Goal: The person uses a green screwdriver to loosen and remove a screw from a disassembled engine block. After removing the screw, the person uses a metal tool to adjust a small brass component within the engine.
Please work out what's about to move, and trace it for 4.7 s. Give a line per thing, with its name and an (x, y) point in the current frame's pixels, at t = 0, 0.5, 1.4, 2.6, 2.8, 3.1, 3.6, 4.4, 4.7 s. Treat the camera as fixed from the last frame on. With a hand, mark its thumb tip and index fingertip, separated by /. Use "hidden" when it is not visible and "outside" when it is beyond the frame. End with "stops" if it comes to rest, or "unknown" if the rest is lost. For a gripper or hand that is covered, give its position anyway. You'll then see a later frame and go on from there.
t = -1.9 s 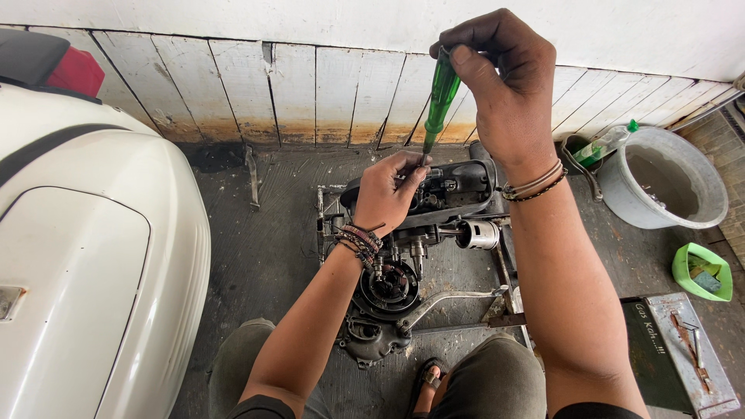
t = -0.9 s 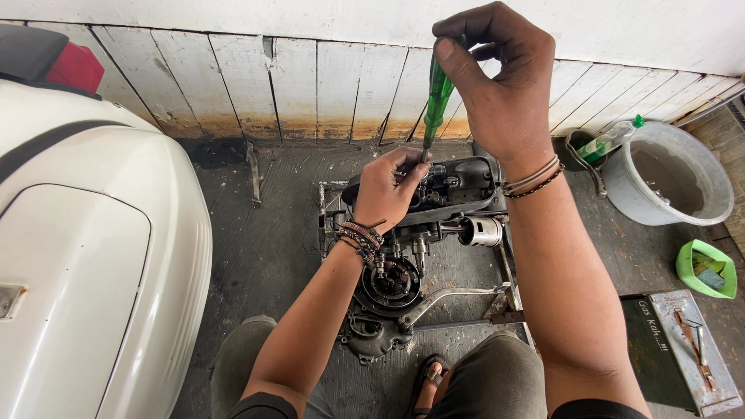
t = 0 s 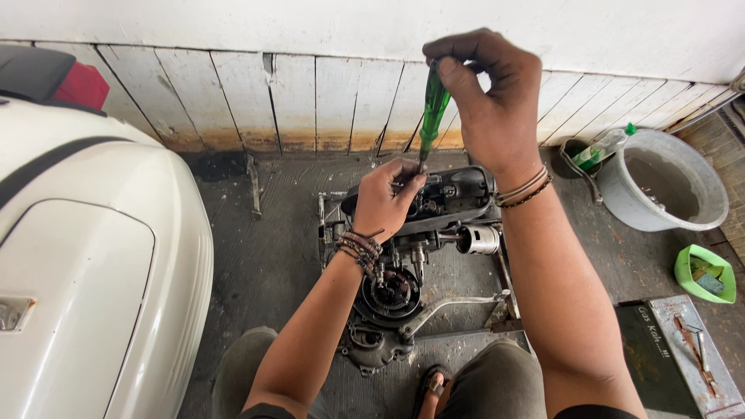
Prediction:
right hand: (445, 60)/(429, 53) (457, 63)/(432, 56) (429, 64)/(439, 56) (451, 58)/(448, 54) (453, 63)/(450, 54) (462, 68)/(449, 56) (438, 65)/(445, 56) (437, 69)/(436, 58) (438, 66)/(435, 57)

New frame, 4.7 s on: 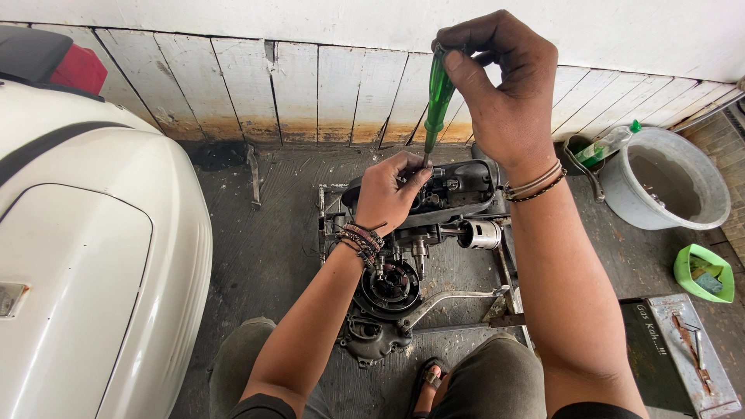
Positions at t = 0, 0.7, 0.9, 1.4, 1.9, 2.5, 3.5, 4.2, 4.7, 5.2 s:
right hand: (448, 52)/(445, 43) (435, 54)/(442, 45) (441, 57)/(441, 46) (448, 61)/(443, 48) (466, 58)/(450, 49) (444, 47)/(462, 44) (441, 52)/(452, 49) (453, 57)/(449, 48) (448, 50)/(445, 43) (437, 55)/(436, 42)

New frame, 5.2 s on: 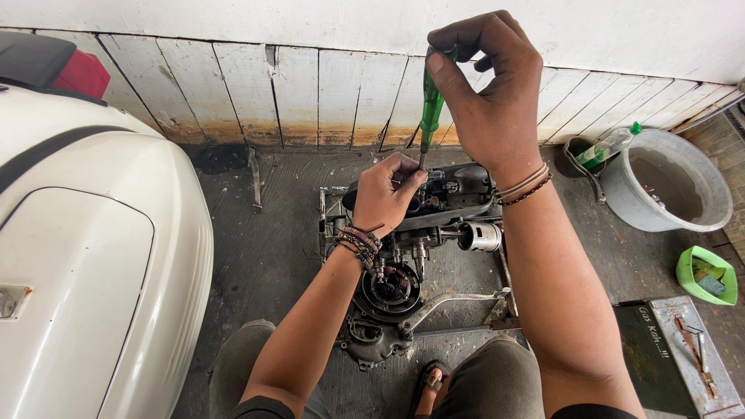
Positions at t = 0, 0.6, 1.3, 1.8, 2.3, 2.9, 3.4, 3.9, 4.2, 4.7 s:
right hand: (434, 59)/(433, 45) (447, 60)/(434, 46) (434, 56)/(441, 50) (439, 54)/(444, 46) (423, 65)/(440, 50) (429, 65)/(439, 51) (432, 66)/(436, 53) (442, 71)/(436, 55) (454, 79)/(443, 60) (434, 57)/(440, 50)

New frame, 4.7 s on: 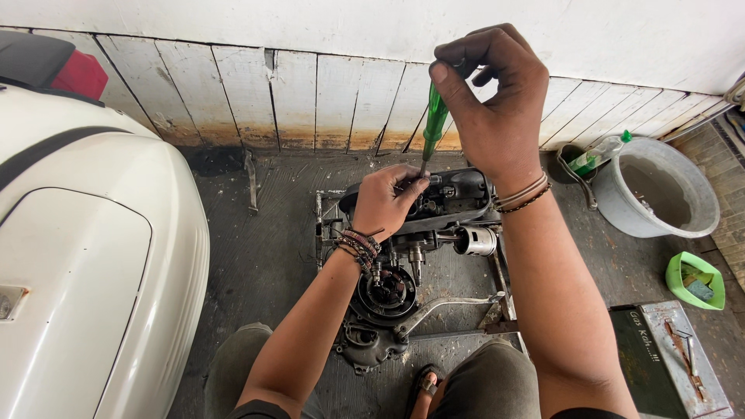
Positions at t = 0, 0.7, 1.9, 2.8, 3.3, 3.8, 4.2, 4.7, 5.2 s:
right hand: (435, 65)/(441, 58) (446, 69)/(440, 56) (453, 68)/(449, 58) (430, 66)/(441, 54) (445, 66)/(437, 52) (447, 69)/(438, 53) (436, 63)/(441, 56) (446, 69)/(441, 58) (453, 69)/(443, 52)

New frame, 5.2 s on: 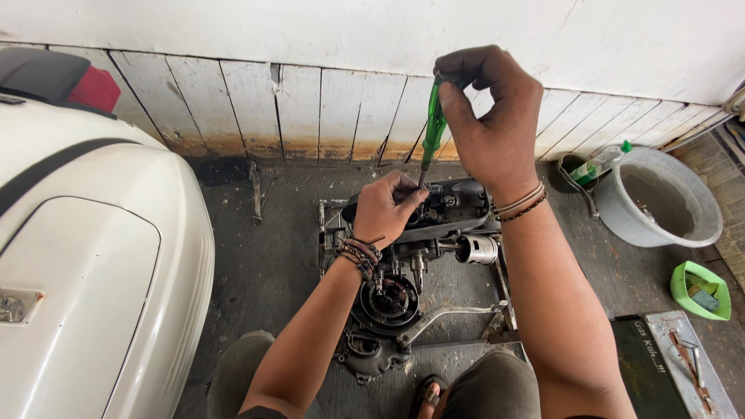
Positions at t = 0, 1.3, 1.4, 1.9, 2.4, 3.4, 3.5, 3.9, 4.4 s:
green-handled screwdriver: (432, 141) (428, 146) (429, 145) (430, 144) (431, 145) (477, 142) (488, 150) (505, 189) (474, 203)
left hand: (428, 192)/(416, 194) (429, 193)/(430, 187) (428, 194)/(432, 189) (422, 195)/(430, 189) (423, 196)/(430, 192) (413, 208)/(414, 205) (416, 209)/(414, 204) (414, 211)/(413, 204) (410, 206)/(410, 203)
right hand: (450, 85)/(441, 69) (436, 88)/(430, 77) (436, 87)/(429, 75) (439, 87)/(430, 75) (452, 93)/(433, 79) (504, 114)/(529, 68) (527, 123)/(561, 85) (554, 180)/(598, 172) (527, 208)/(551, 206)

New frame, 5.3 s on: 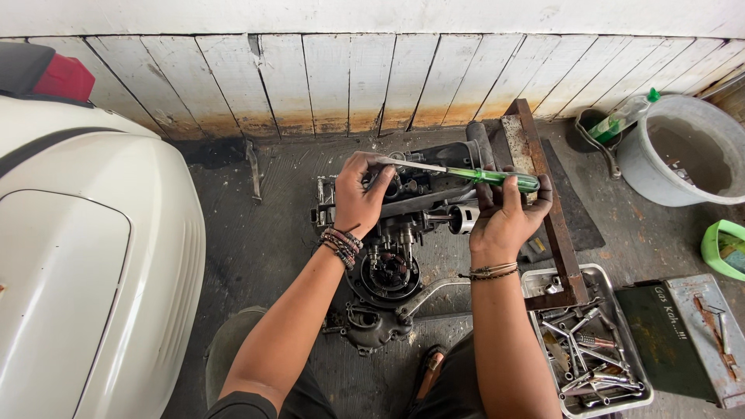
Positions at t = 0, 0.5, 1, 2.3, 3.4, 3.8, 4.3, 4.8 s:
green-handled screwdriver: (461, 172) (482, 173) (495, 194) (473, 197) (478, 198) (475, 197) (430, 198) (407, 240)
small brass jet screw: hidden (377, 164) (383, 181) (365, 192) (381, 198) (383, 193) (350, 181) (381, 198)
left hand: (390, 163)/(388, 161) (361, 158)/(361, 159) (363, 179)/(364, 177) (351, 200)/(348, 194) (370, 205)/(366, 204) (375, 207)/(368, 180) (342, 190)/(342, 183) (370, 208)/(374, 200)
right hand: (517, 181)/(542, 181) (536, 188)/(556, 188) (552, 192)/(573, 187) (523, 190)/(549, 184) (531, 190)/(563, 186) (529, 192)/(565, 184) (481, 209)/(499, 200) (402, 252)/(391, 215)

